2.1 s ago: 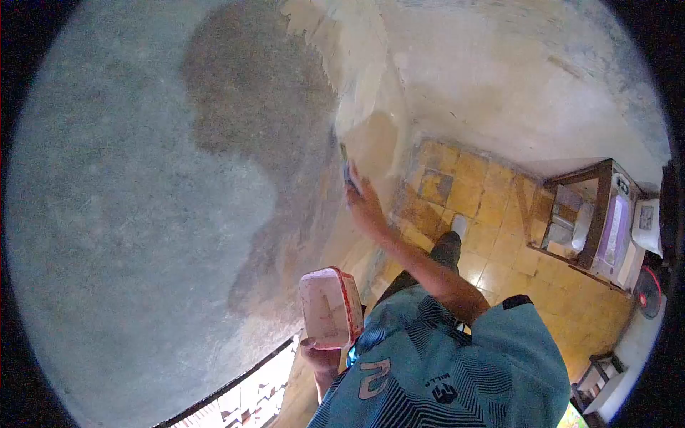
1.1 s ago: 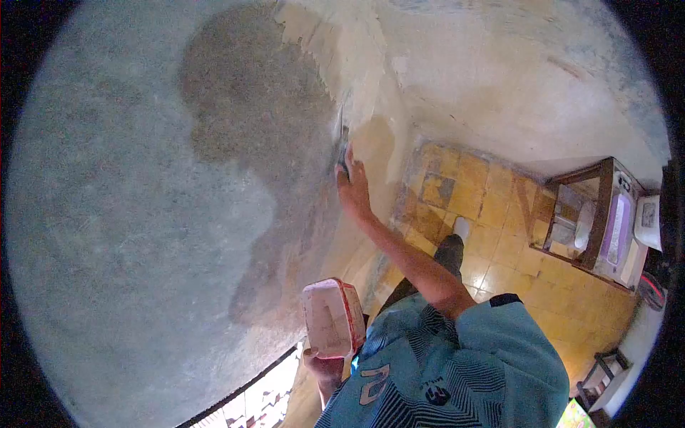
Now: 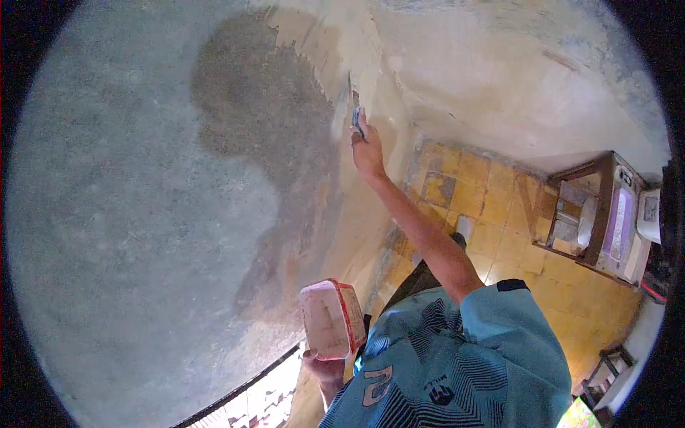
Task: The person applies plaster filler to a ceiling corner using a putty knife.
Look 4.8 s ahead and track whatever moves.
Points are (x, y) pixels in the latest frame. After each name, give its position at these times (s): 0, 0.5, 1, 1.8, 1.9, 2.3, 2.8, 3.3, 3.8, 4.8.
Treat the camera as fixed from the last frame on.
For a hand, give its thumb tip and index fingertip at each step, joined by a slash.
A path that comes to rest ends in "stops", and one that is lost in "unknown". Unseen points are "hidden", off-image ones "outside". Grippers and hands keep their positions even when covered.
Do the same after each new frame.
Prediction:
putty knife: (356, 110) (358, 154) (353, 170) (348, 201) (355, 179) (345, 180) (373, 109) (354, 191) (362, 132) (346, 199)
right hand: (353, 135)/(361, 116) (357, 174)/(363, 154) (352, 186)/(358, 164) (350, 217)/(356, 194) (354, 197)/(360, 176) (345, 200)/(352, 179) (370, 129)/(376, 114) (357, 212)/(361, 189) (362, 152)/(368, 135) (350, 217)/(355, 196)

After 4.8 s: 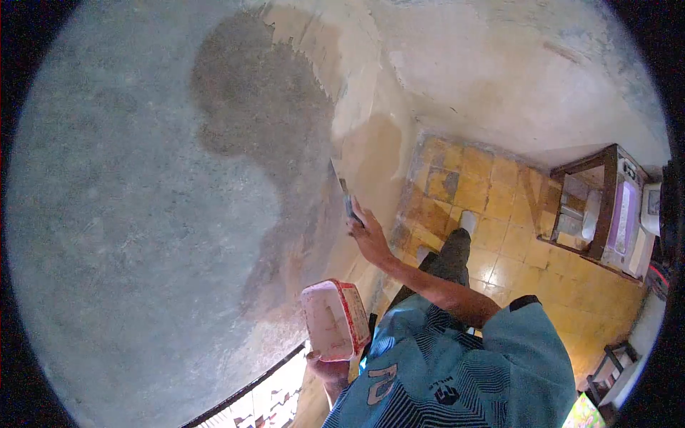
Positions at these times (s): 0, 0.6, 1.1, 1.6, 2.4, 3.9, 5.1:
red plastic tub of filler: (335, 321) (334, 320) (335, 319) (335, 319) (334, 319) (334, 319) (372, 232)
putty knife: (347, 198) (339, 199) (342, 158) (360, 119) (367, 118) (367, 131) (460, 245)
right hand: (352, 216)/(356, 194) (341, 220)/(348, 196) (341, 181)/(350, 159) (355, 139)/(366, 121) (363, 136)/(368, 121) (370, 150)/(371, 134) (512, 260)/(489, 246)

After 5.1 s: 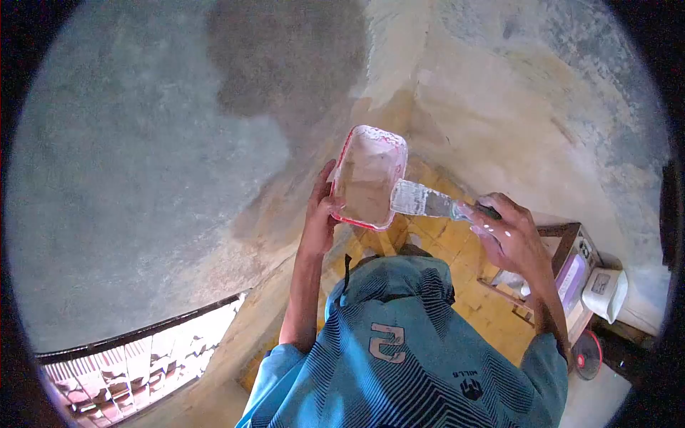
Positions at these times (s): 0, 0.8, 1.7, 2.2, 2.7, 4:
red plastic tub of filler: (368, 178) (345, 231) (302, 252) (299, 250) (294, 252) (293, 252)
putty knife: (441, 205) (413, 129) (353, 161) (364, 133) (360, 146) (371, 126)
left hand: (338, 200)/(332, 164) (325, 264)/(329, 244) (284, 278)/(286, 262) (272, 276)/(283, 256) (267, 276)/(278, 257) (265, 276)/(279, 254)
right hand: (477, 232)/(464, 210) (412, 133)/(413, 127) (350, 181)/(361, 162) (356, 153)/(369, 140) (349, 161)/(366, 147) (358, 144)/(372, 134)

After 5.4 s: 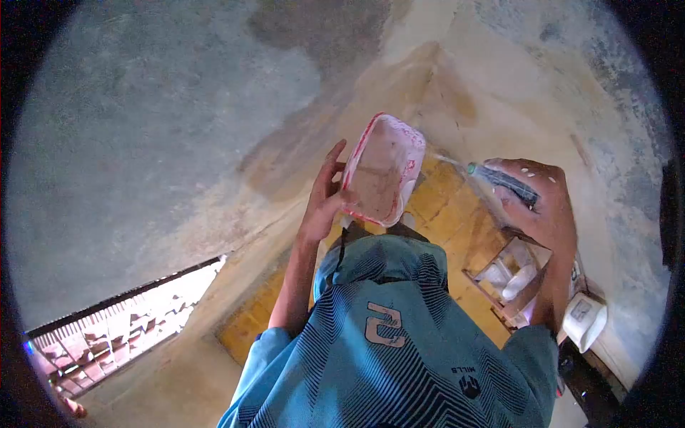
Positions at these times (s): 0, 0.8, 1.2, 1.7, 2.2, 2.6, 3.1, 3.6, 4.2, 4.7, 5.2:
red plastic tub of filler: (382, 169) (448, 194) (441, 186) (387, 165) (337, 168) (342, 167) (347, 153) (352, 148) (359, 146) (357, 145) (349, 148)
putty knife: (478, 171) (448, 161) (435, 157) (479, 121) (461, 82) (436, 56) (438, 57) (427, 69) (417, 74) (400, 84) (391, 88)
left hand: (355, 197)/(343, 145) (452, 164)/(434, 139) (436, 167)/(413, 144) (365, 180)/(356, 159) (304, 188)/(315, 170) (309, 186)/(320, 174) (318, 169)/(327, 160) (323, 162)/(332, 151) (337, 158)/(336, 153) (336, 157)/(335, 152) (327, 159)/(326, 154)
right hand: (504, 186)/(494, 163) (476, 182)/(466, 168) (468, 167)/(465, 148) (507, 101)/(496, 104) (468, 98)/(463, 91) (429, 64)/(442, 59) (427, 65)/(442, 62) (416, 77)/(432, 70) (406, 86)/(423, 76) (392, 105)/(410, 89) (378, 107)/(397, 90)

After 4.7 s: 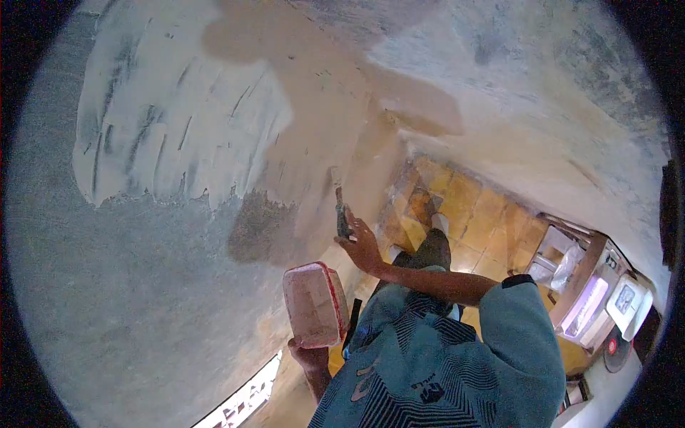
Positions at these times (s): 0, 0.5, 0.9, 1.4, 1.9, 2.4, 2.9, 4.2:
red plastic tub of filler: (315, 305) (310, 310) (309, 315) (307, 323) (305, 328) (303, 331) (303, 332) (300, 342)
putty knife: (339, 203) (334, 209) (360, 162) (332, 223) (333, 207) (337, 231) (321, 269) (309, 277)
left hand: (295, 339)/(302, 313) (289, 342)/(296, 317) (288, 347)/(298, 322) (286, 352)/(295, 328) (284, 357)/(293, 332) (282, 358)/(293, 334) (282, 359)/(292, 336) (281, 367)/(290, 344)
right hand: (339, 234)/(352, 202) (328, 239)/(341, 207) (348, 193)/(368, 161) (328, 250)/(339, 219) (325, 237)/(341, 204) (328, 259)/(342, 227) (320, 293)/(329, 263) (308, 303)/(317, 271)

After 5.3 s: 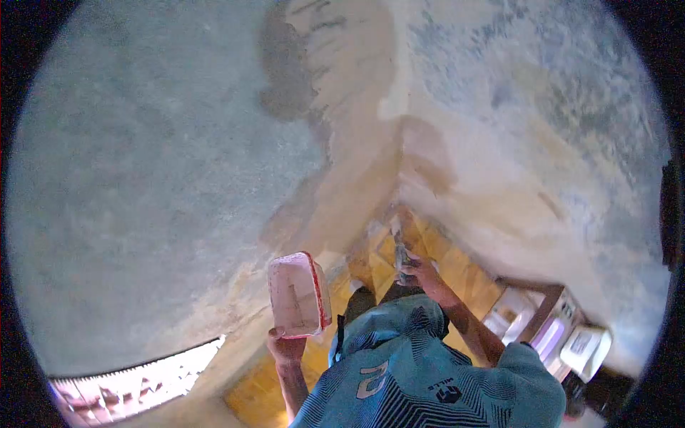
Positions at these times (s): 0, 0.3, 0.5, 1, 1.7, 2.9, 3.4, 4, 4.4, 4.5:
red plastic tub of filler: (299, 295) (315, 298) (314, 306) (381, 295) (344, 310) (339, 322) (324, 348) (339, 345) (355, 338) (358, 336)
putty knife: (399, 248) (380, 224) (354, 218) (384, 236) (373, 274) (334, 333) (352, 296) (343, 343) (360, 332) (364, 328)
left hand: (278, 330)/(288, 307) (303, 331)/(309, 305) (303, 341)/(313, 312) (381, 326)/(375, 301) (334, 333)/(335, 309) (336, 335)/(323, 320) (319, 363)/(322, 347) (338, 358)/(322, 346) (356, 348)/(337, 338) (357, 347)/(339, 338)
right hand: (403, 267)/(401, 254) (406, 230)/(392, 228) (378, 228)/(366, 228) (397, 262)/(396, 245) (413, 279)/(397, 263) (345, 334)/(336, 321) (378, 293)/(370, 286) (357, 340)/(350, 329) (368, 332)/(362, 321) (373, 328)/(367, 318)

